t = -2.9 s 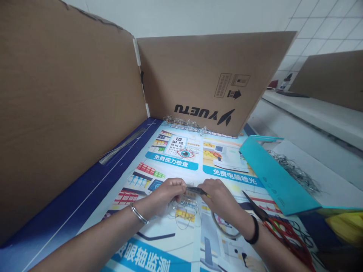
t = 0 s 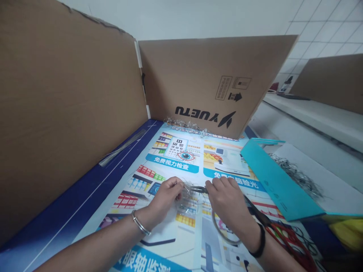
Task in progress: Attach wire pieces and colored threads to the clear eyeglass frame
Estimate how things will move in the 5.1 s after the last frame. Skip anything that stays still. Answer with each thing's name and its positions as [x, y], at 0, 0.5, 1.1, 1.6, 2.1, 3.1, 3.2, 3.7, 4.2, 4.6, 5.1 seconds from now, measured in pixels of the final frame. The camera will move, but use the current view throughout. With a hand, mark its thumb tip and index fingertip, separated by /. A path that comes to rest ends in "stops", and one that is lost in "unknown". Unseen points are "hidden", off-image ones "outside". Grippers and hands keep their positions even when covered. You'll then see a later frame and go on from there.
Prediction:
needle-nose pliers: [201, 190] [204, 190] [205, 191] [207, 193] [200, 190] [198, 188] [197, 187] stops
right hand: [211, 189]/[209, 188] [213, 190]/[212, 193] [214, 190]/[212, 194] [216, 192]/[213, 197] [212, 191]/[209, 191] [208, 189]/[206, 190] [207, 189]/[204, 187] [208, 188]/[203, 186] [208, 189]/[204, 189] stops

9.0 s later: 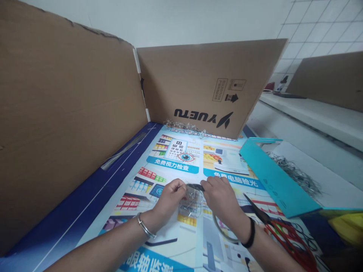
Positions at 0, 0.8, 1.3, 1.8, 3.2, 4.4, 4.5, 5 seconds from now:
needle-nose pliers: [199, 187] [196, 189] [198, 189] [197, 186] [187, 183] [195, 188] stops
silver wire frame assembly: [190, 202] [188, 194] [188, 193] [190, 192] [187, 195] stops
left hand: [186, 190]/[185, 194] [181, 181]/[181, 186] [181, 182]/[182, 186] [182, 186]/[184, 189] [179, 186]/[180, 191] stops
right hand: [206, 187]/[203, 189] [206, 189]/[204, 189] [207, 189]/[205, 189] [207, 188]/[206, 189] [199, 184]/[199, 186] [204, 191]/[202, 193] stops

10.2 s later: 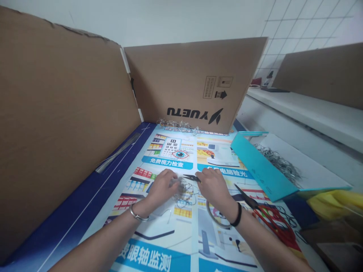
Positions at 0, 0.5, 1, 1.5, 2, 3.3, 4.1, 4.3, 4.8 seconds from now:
needle-nose pliers: [194, 178] [199, 181] [201, 181] [205, 176] [200, 181] [197, 177] stops
silver wire frame assembly: [185, 192] [184, 193] [185, 191] [179, 190] [182, 186] stops
left hand: [177, 181]/[177, 180] [179, 182]/[181, 186] [176, 182]/[180, 186] [174, 177]/[180, 177] [176, 176]/[180, 176] [180, 173]/[180, 177] [179, 169]/[179, 174] stops
right hand: [200, 180]/[198, 179] [207, 182]/[206, 184] [208, 181]/[208, 184] [206, 179]/[210, 177] [200, 183]/[207, 186] [202, 179]/[206, 180] stops

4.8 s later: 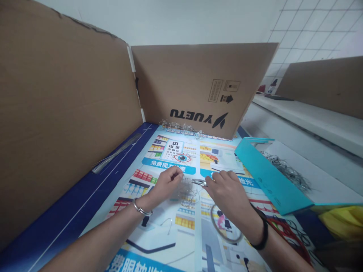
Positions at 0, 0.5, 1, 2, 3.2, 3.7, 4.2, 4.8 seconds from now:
needle-nose pliers: [202, 183] [202, 184] [202, 183] [201, 184] [200, 184] [199, 186] [197, 188] [198, 190]

